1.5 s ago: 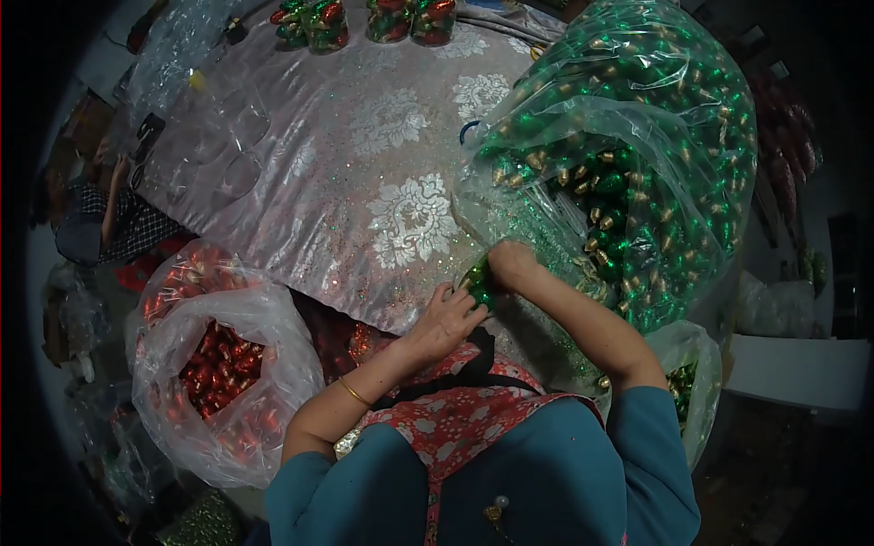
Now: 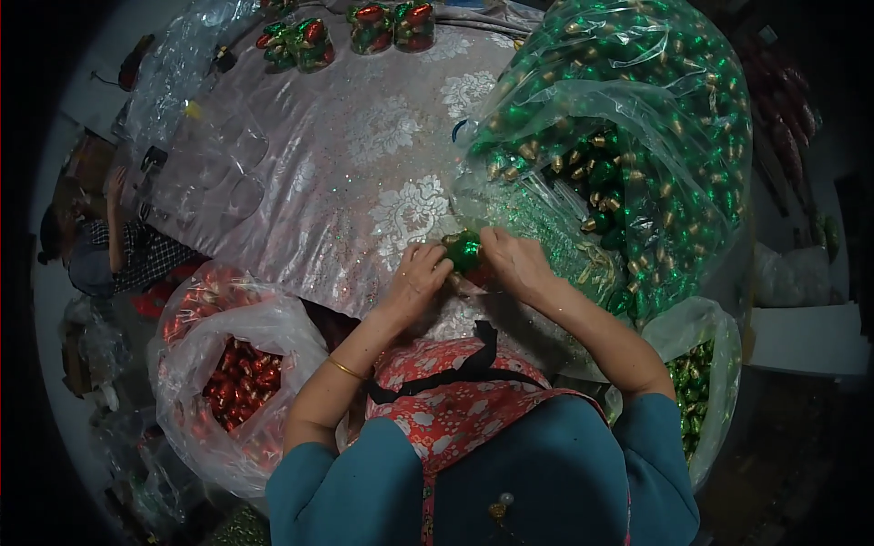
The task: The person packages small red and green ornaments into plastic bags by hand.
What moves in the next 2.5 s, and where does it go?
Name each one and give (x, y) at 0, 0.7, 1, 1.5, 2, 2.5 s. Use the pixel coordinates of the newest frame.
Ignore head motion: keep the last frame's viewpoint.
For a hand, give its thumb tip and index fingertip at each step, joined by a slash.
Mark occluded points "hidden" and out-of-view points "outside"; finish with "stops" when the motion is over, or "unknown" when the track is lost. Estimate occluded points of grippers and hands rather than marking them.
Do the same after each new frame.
clear plastic tub of red and green ornaments: (467, 259) (450, 253) (447, 256) (448, 267) (426, 269) (443, 258)
shiny green ornament: (467, 250) (455, 245) (443, 237) (453, 244) (448, 243) (442, 241)
left hand: (438, 282)/(450, 259) (447, 290)/(450, 280) (432, 286)/(432, 284) (434, 290)/(444, 275) (417, 287)/(434, 273) (402, 289)/(422, 276)
right hand: (491, 257)/(491, 244) (474, 244)/(475, 239) (462, 252)/(462, 247) (467, 267)/(469, 264) (453, 265)/(451, 252) (655, 384)/(667, 381)

